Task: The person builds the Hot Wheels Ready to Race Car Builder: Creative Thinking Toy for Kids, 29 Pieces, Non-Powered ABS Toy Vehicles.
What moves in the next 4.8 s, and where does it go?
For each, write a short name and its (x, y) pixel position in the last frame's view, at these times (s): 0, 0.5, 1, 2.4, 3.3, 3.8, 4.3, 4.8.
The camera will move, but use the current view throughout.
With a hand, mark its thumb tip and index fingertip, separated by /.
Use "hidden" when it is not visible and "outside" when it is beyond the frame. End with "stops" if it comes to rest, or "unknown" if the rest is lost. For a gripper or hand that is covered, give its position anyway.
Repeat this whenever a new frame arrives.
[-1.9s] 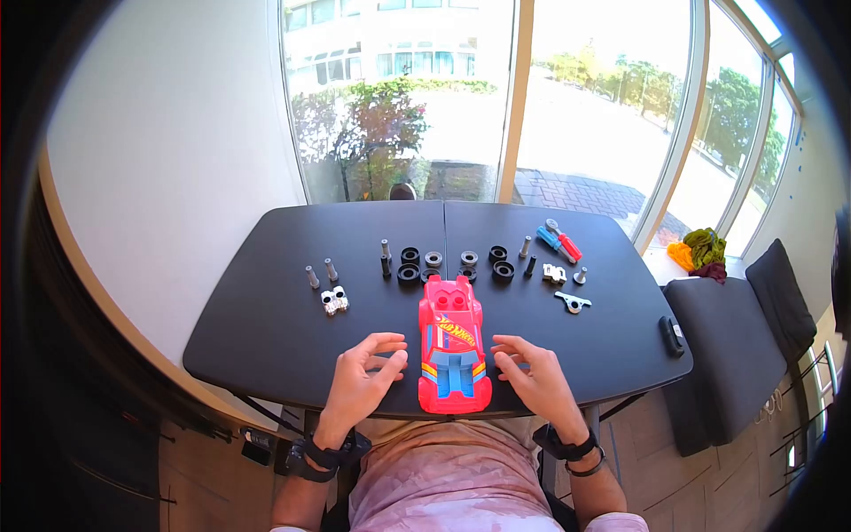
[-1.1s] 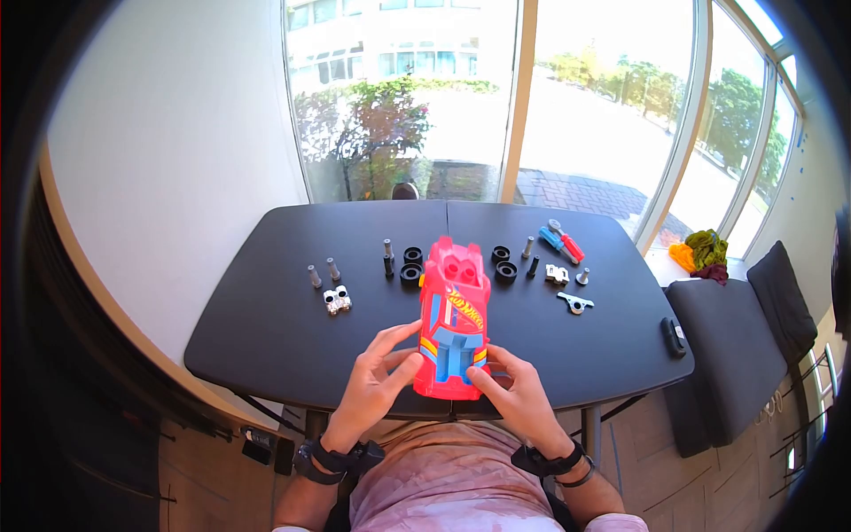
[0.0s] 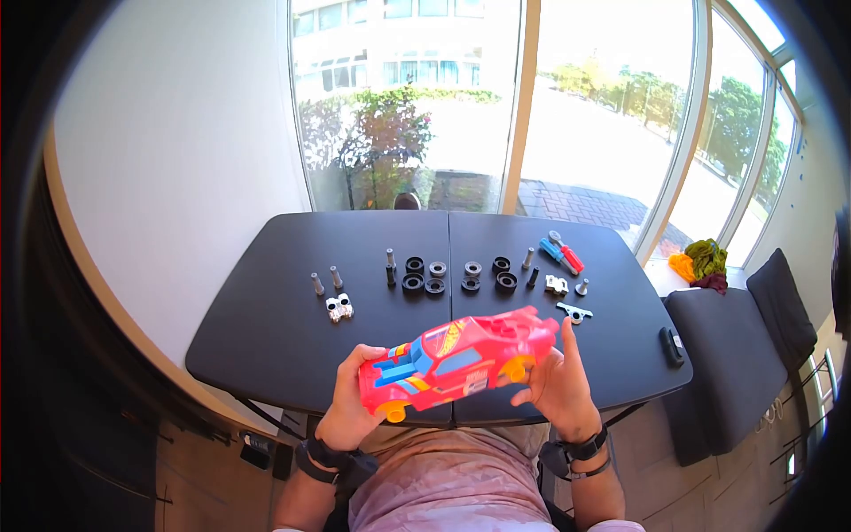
red toy car body: (457, 360) (419, 397) (519, 308) (498, 311) (505, 310) stops
black toy tire: (414, 283) (414, 283) (414, 283) (473, 352) (492, 349) stops
dark gray wheel hub ring: (435, 286) (435, 286) (435, 286) (435, 286) (436, 288) (446, 288) (491, 350) (494, 350)
left hand: (390, 388)/(384, 350) (321, 318)/(383, 319) (399, 356)/(412, 351) (475, 375)/(471, 322) (435, 296)/(413, 291) (449, 299)/(433, 283) (481, 372)/(490, 330) (490, 367)/(498, 330)
right hand: (573, 318)/(507, 332) (493, 417)/(461, 389) (537, 359)/(508, 328) (530, 330)/(490, 327) (536, 330)/(496, 334) stops

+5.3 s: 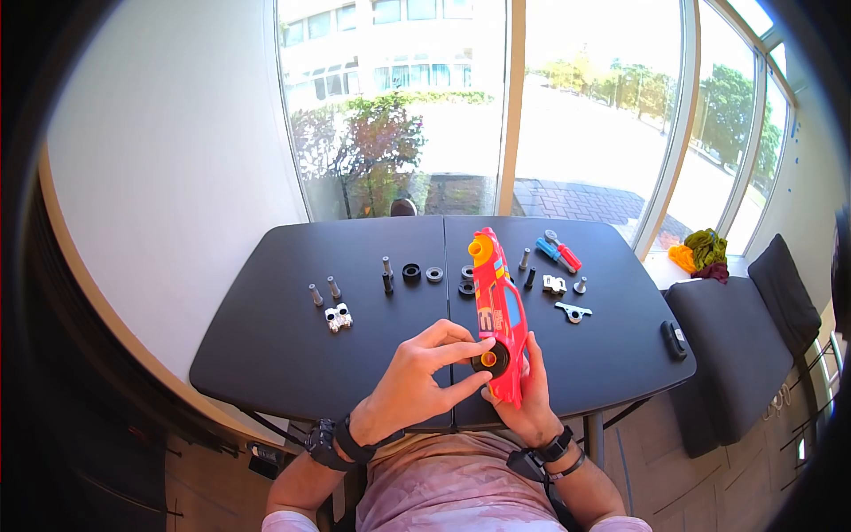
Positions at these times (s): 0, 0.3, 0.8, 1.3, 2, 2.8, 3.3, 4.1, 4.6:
black toy bolt: (388, 285) (388, 285) (397, 285) (406, 285) (491, 358) stops
left hand: (484, 379)/(495, 342) (477, 394)/(450, 387) (382, 287)/(385, 287) (412, 290)/(409, 276) (488, 373)/(502, 344) (493, 369)/(496, 345) (499, 371)/(504, 349) (491, 366)/(486, 344) (493, 373)/(494, 352)

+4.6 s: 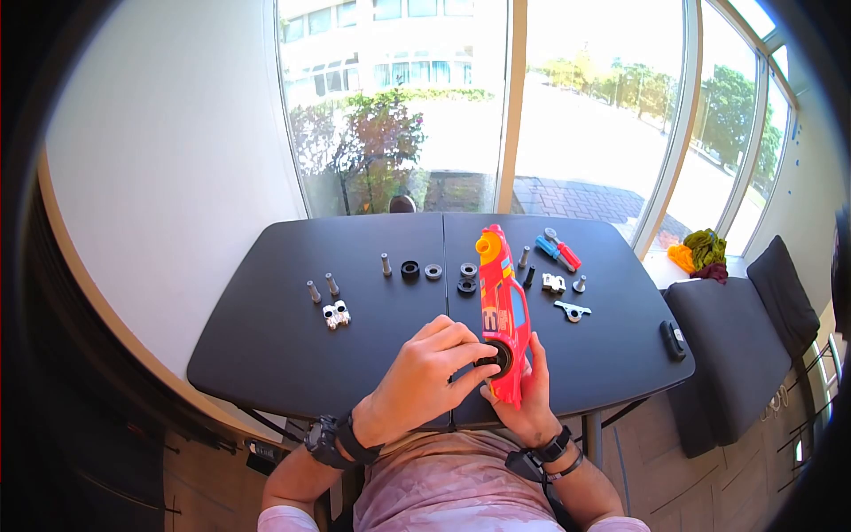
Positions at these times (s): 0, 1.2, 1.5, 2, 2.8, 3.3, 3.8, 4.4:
black toy tire: (410, 270) (415, 266) (463, 243) (484, 247) stops
silver wheel hub ring: (433, 271) (433, 271) (433, 271) (433, 271) (435, 266) (470, 236) (479, 247) (481, 247)
left hand: (493, 372)/(493, 351) (415, 275)/(409, 267) (466, 257)/(458, 226) (456, 265)/(444, 254) (436, 270)/(441, 257) (469, 250)/(470, 209) (483, 261)/(484, 233) (483, 257)/(480, 237)

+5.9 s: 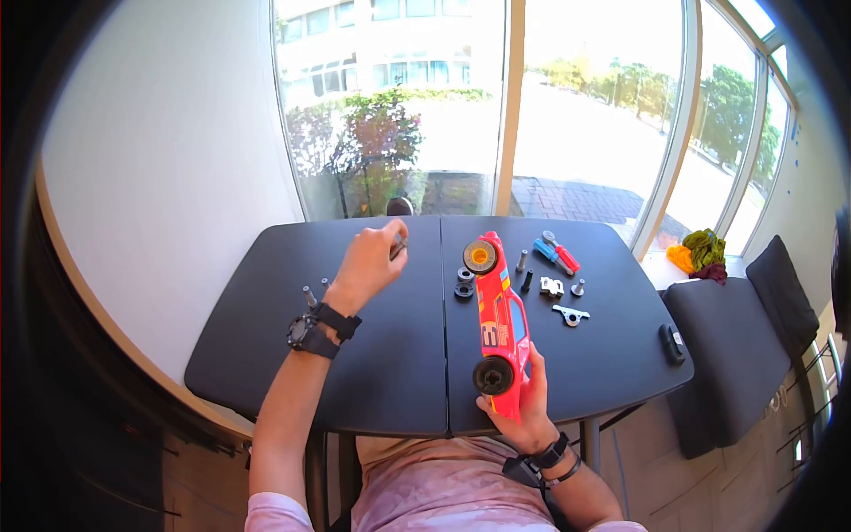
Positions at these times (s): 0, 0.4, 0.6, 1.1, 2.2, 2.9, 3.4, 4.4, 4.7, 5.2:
gray toy bolt: (396, 249) (449, 232) (472, 244) (477, 255) (475, 254) (474, 256) (476, 255) (475, 254) (473, 256) (487, 250)
left hand: (403, 250)/(401, 241) (460, 245)/(444, 227) (478, 255)/(466, 241) (474, 259)/(479, 219) (468, 261)/(464, 218) (473, 265)/(472, 239) (475, 270)/(472, 248) (477, 264)/(472, 246) (478, 268)/(474, 247) (479, 330)/(460, 319)

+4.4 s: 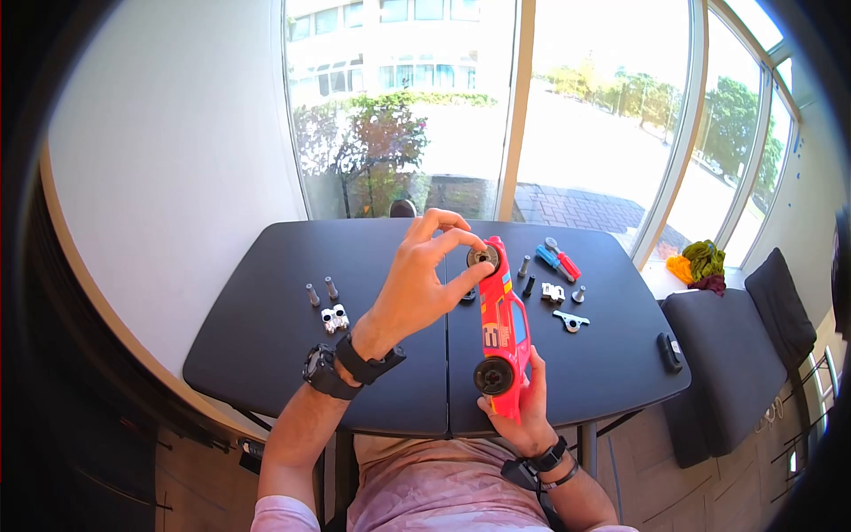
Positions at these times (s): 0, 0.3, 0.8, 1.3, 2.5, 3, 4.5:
red toy car body: (503, 329) (502, 329) (508, 324) (463, 327) (417, 329) stops
black toy tire: hidden hidden hidden (502, 293) (490, 306) (446, 359) (447, 360)
dark gray wheel hub ring: (467, 295) (467, 295) (467, 295) (467, 295) (467, 295) (467, 295) (464, 317)
left hand: (482, 267)/(478, 248) (483, 270)/(480, 250) (483, 331)/(464, 320) (447, 344)/(442, 330) (380, 326)/(423, 326) stops
right hand: (534, 348)/(494, 352) (535, 344)/(494, 354) (536, 347)/(495, 350) (493, 354)/(487, 331) (489, 316)/(496, 303) (440, 381)/(447, 333) (470, 330)/(462, 305)

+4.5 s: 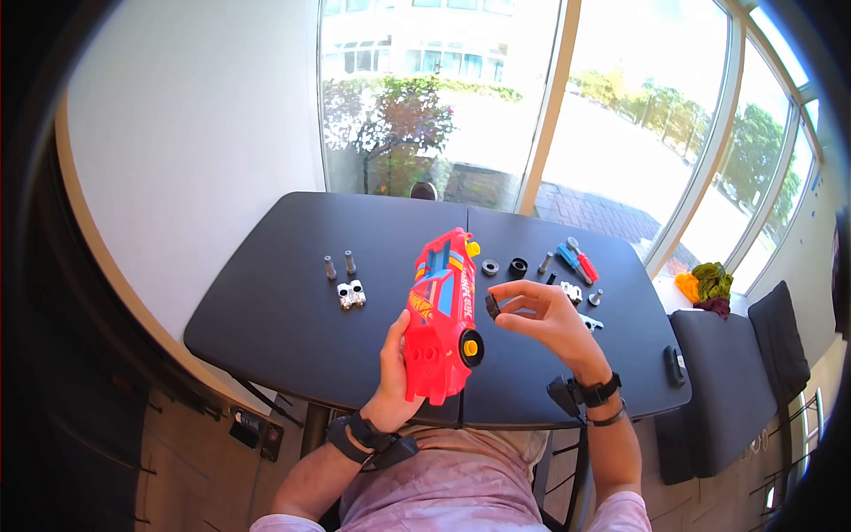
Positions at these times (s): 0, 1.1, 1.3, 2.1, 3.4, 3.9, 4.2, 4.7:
dark gray wheel hub ring: (492, 306) (475, 350) (475, 349) (485, 347) (476, 350) stops
black toy bolt: (549, 284) (549, 284) (549, 284) (549, 284) (549, 284) (540, 279) (525, 260) (488, 345)
right hand: (499, 319)/(491, 294) (481, 365)/(470, 331) (479, 364)/(472, 329) (502, 329)/(503, 329) (549, 252)/(542, 241) (543, 276)/(536, 274) (528, 268)/(526, 259) (494, 356)/(503, 345)

